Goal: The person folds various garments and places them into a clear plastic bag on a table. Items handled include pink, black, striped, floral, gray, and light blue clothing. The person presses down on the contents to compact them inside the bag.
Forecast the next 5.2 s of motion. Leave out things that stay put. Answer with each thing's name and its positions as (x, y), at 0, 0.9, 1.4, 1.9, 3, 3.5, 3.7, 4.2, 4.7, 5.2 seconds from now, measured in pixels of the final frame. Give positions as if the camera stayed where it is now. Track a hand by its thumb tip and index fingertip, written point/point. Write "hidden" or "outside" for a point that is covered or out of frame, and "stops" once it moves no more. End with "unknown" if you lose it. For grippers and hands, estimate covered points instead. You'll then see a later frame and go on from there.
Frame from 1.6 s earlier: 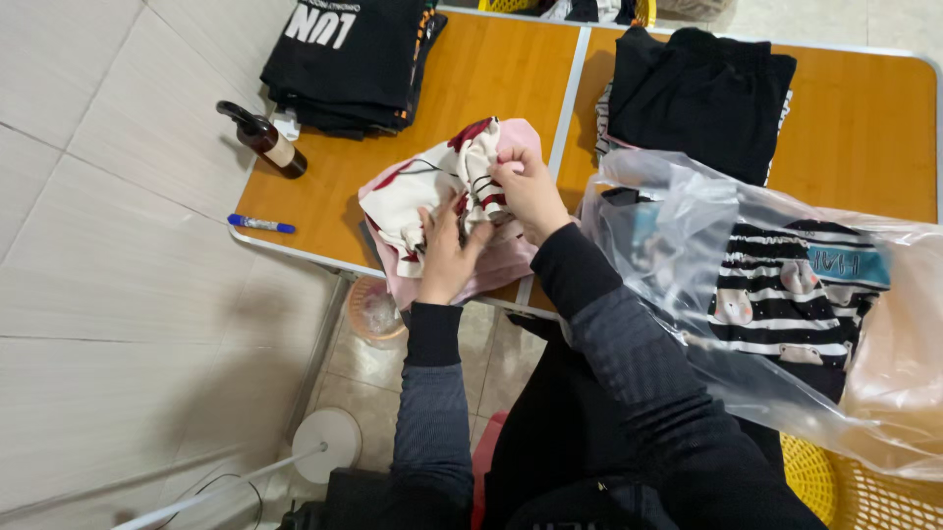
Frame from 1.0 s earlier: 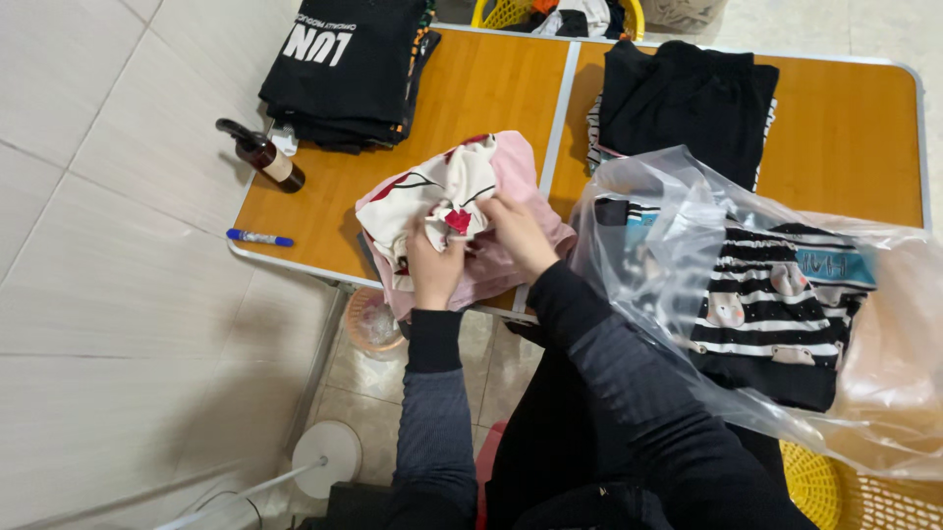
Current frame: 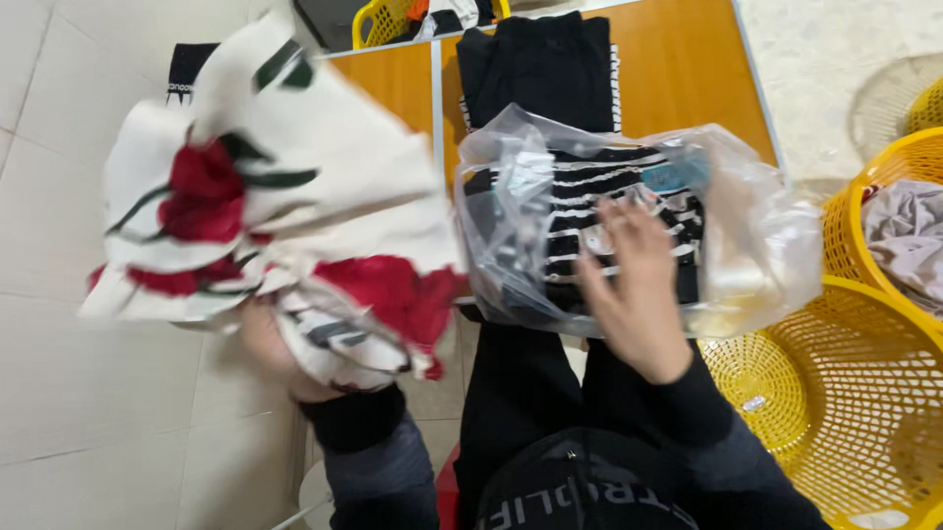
white garment with red flowers: (287, 213) (618, 206) (622, 220) (640, 238) (619, 228) stops
clear plastic bag: (626, 228) (626, 228) (647, 229) (670, 230) (627, 236) stops
left hand: (307, 234)/(329, 211) (644, 233)/(652, 191) (677, 259)/(684, 211) (625, 245)/(602, 200) (631, 290)/(617, 234) (625, 289)/(621, 241) (617, 286)/(623, 261) (387, 254)/(380, 243) (394, 262)/(382, 220) (357, 250)/(361, 244)
right hand: (584, 257)/(605, 203) (646, 328)/(646, 302) (774, 251)/(790, 246) (769, 277)/(824, 264) (658, 289)/(719, 219) (687, 291)/(695, 251) (641, 290)/(643, 253) (572, 296)/(577, 257) (525, 329)/(518, 306) (403, 320)/(401, 278)

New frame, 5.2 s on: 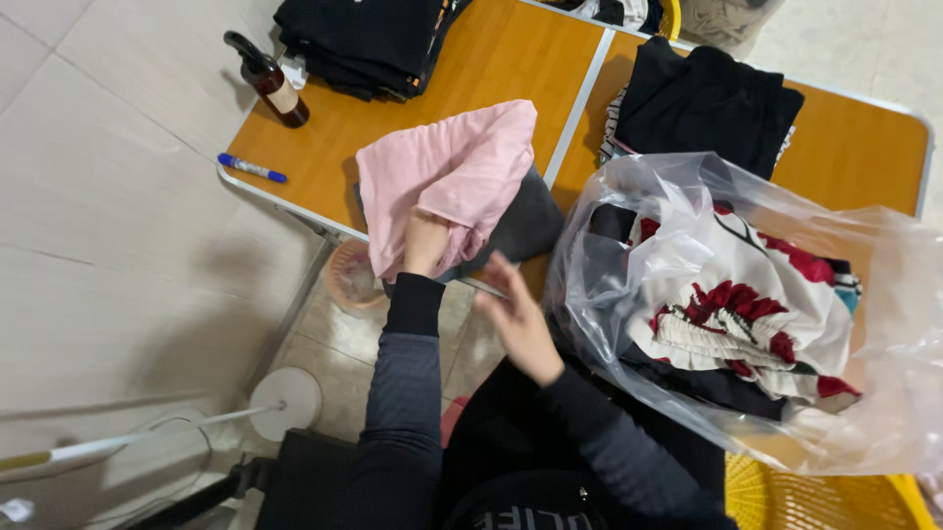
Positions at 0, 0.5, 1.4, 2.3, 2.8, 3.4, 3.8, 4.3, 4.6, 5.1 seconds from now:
pink folded garment: (445, 180) (463, 185) (401, 126) (738, 195) (828, 261) (780, 310) (767, 334) (768, 328) (752, 329) (787, 350)
clear plastic bag: (744, 309) (744, 309) (744, 309) (844, 355) (764, 336) (781, 338) (782, 337) (781, 342) (776, 343) (788, 347)
left hand: (447, 204)/(451, 199) (491, 239)/(480, 189) (411, 175)/(351, 165) (735, 243)/(694, 179) (755, 341)/(749, 257) (744, 393)/(798, 353) (740, 420)/(774, 406) (808, 386)/(867, 365) (787, 407)/(842, 356) (764, 355)/(757, 260)
right hand: (479, 299)/(491, 255) (511, 232)/(494, 238) (503, 353)/(494, 302) (935, 376)/outside outside outside outside outside outside outside

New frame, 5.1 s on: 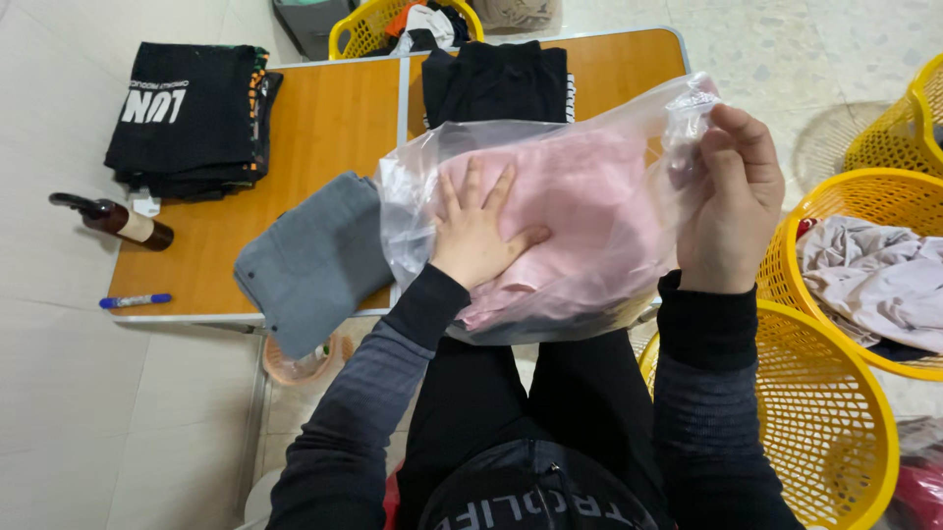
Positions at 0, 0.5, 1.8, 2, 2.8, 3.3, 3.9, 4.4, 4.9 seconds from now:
pink folded garment: (553, 224) (522, 214) (550, 205) (526, 208) stops
clear plastic bag: (548, 221) (536, 213) (518, 199) stops
left hand: (548, 237)/(511, 165) (420, 213)/(377, 189) (381, 114)/(397, 122) (387, 133)/(384, 131) (550, 215)/(524, 169) (531, 208)/(529, 194) (528, 236)/(531, 208) (330, 211)/(297, 192) (345, 229)/(307, 209)
right hand: (715, 137)/(722, 109) (492, 253)/(470, 217) (456, 188)/(436, 161) (466, 204)/(450, 168) (557, 220)/(565, 163) (538, 190)/(542, 150) (533, 211)/(529, 174) (520, 181)/(515, 139) (519, 186)/(534, 144)

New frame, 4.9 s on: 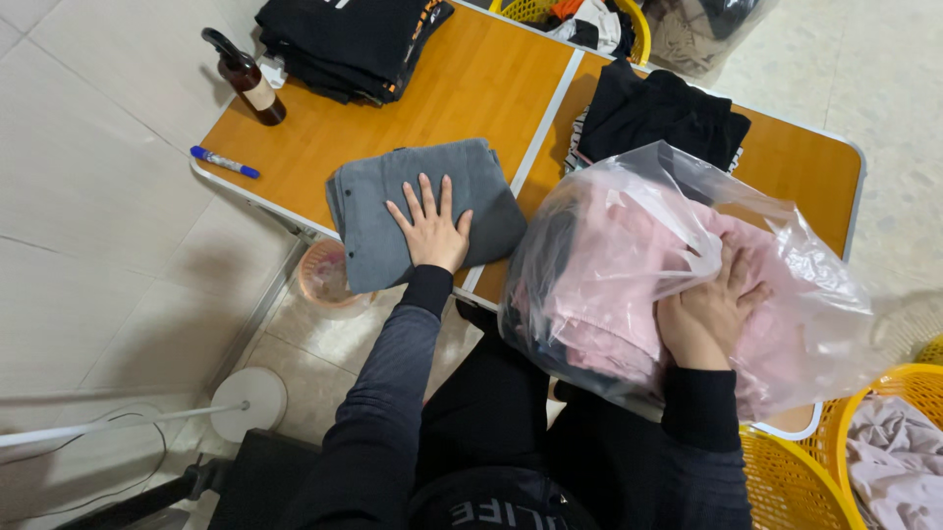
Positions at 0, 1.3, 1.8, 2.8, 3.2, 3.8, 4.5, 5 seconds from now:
gray folded garment: (423, 211) (423, 211) (423, 211) (408, 191) (412, 214) (410, 260) (433, 233) (691, 254)
left hand: (468, 214)/(444, 178) (466, 207)/(445, 168) (485, 271)/(461, 191) (412, 209)/(418, 216) (392, 245)/(404, 228) (343, 303)/(388, 270) (342, 320)/(482, 274) (554, 255)/(677, 248)
right hand: (673, 272)/(709, 240) (672, 276)/(709, 242) (671, 277)/(703, 246) (737, 292)/(757, 256) (589, 370)/(578, 342) (397, 345)/(407, 277) (565, 392)/(596, 326) (842, 417)/(863, 375)

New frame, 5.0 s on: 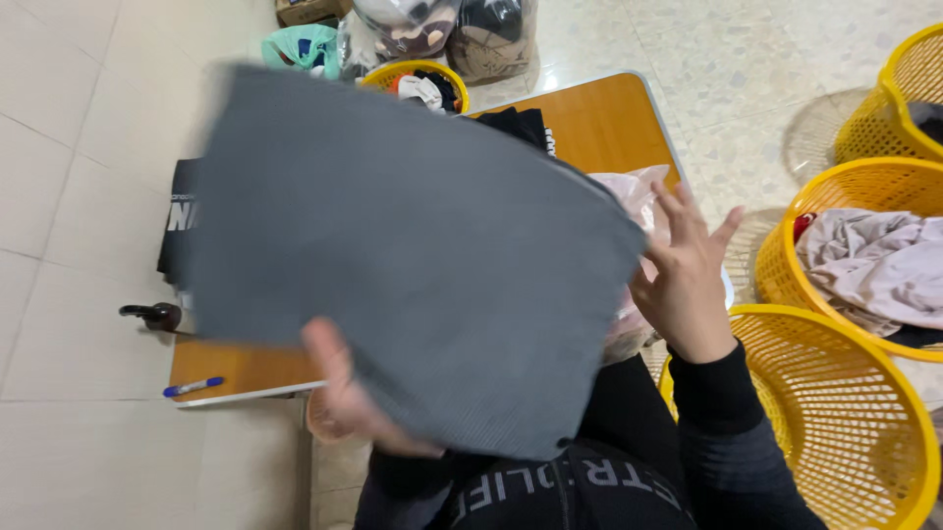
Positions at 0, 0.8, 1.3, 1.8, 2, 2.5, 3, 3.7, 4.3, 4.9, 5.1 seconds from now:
gray folded garment: (413, 258) (439, 202) (526, 269) (536, 261) (543, 267) (552, 273) (552, 267) (546, 265) (542, 277) (523, 272) (518, 277)
clear plastic bag: (637, 250) (548, 282) (544, 292) (556, 274) (563, 283) (564, 290) (564, 287) (572, 271) (561, 273) (547, 273) (534, 277)
left hand: (307, 333)/(369, 274) (446, 278)/(430, 252) (599, 324)/(598, 253) (638, 338)/(615, 262) (642, 347)/(620, 266) (601, 170)/(564, 125) (594, 169)/(544, 187) (600, 186)/(553, 184) (609, 200)/(576, 180) (631, 334)/(653, 312) (624, 345)/(636, 307)
right hand: (635, 270)/(616, 235) (620, 276)/(619, 212) (626, 279)/(637, 199) (685, 253)/(684, 164) (662, 220)/(688, 200) (676, 209)/(663, 237) (678, 201)/(649, 206) (677, 154)/(640, 153) (653, 191)/(646, 132) (653, 269)/(655, 271) (618, 276)/(631, 275)

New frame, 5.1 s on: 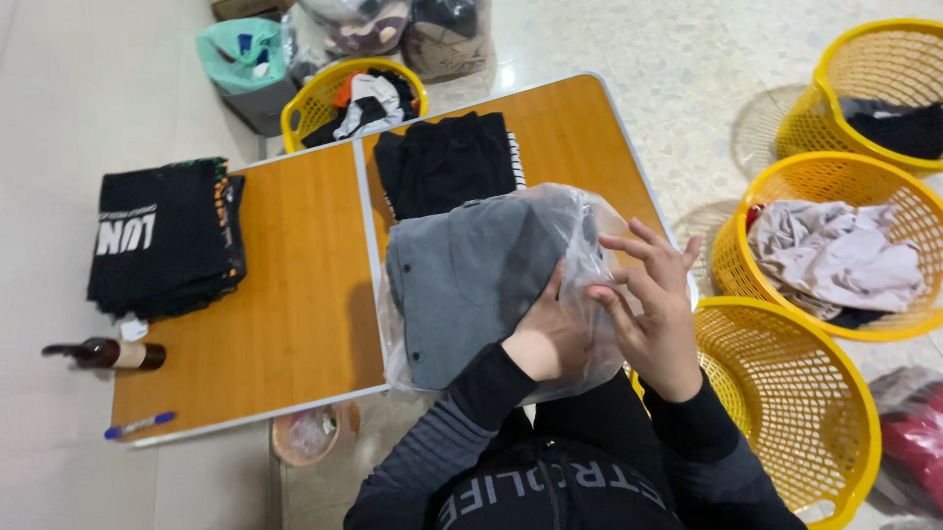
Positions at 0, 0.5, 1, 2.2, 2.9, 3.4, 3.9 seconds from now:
gray folded garment: (489, 283) (491, 281) (491, 281) (491, 281) (493, 270) (500, 274) (507, 277)
clear plastic bag: (508, 291) (480, 296) (470, 293) (491, 291) (496, 281) (494, 271) (489, 275)
left hand: (597, 351)/(608, 313) (389, 331)/(382, 319) (375, 348)/(374, 345) (334, 276)/(339, 279) (349, 236)/(343, 254) (347, 206)/(345, 204) (365, 305)/(276, 280)
right hand: (593, 290)/(606, 288) (550, 315)/(554, 288) (425, 332)/(421, 275) (425, 340)/(420, 286) (373, 245)/(383, 197) (381, 256)/(398, 224) (411, 337)/(401, 262)

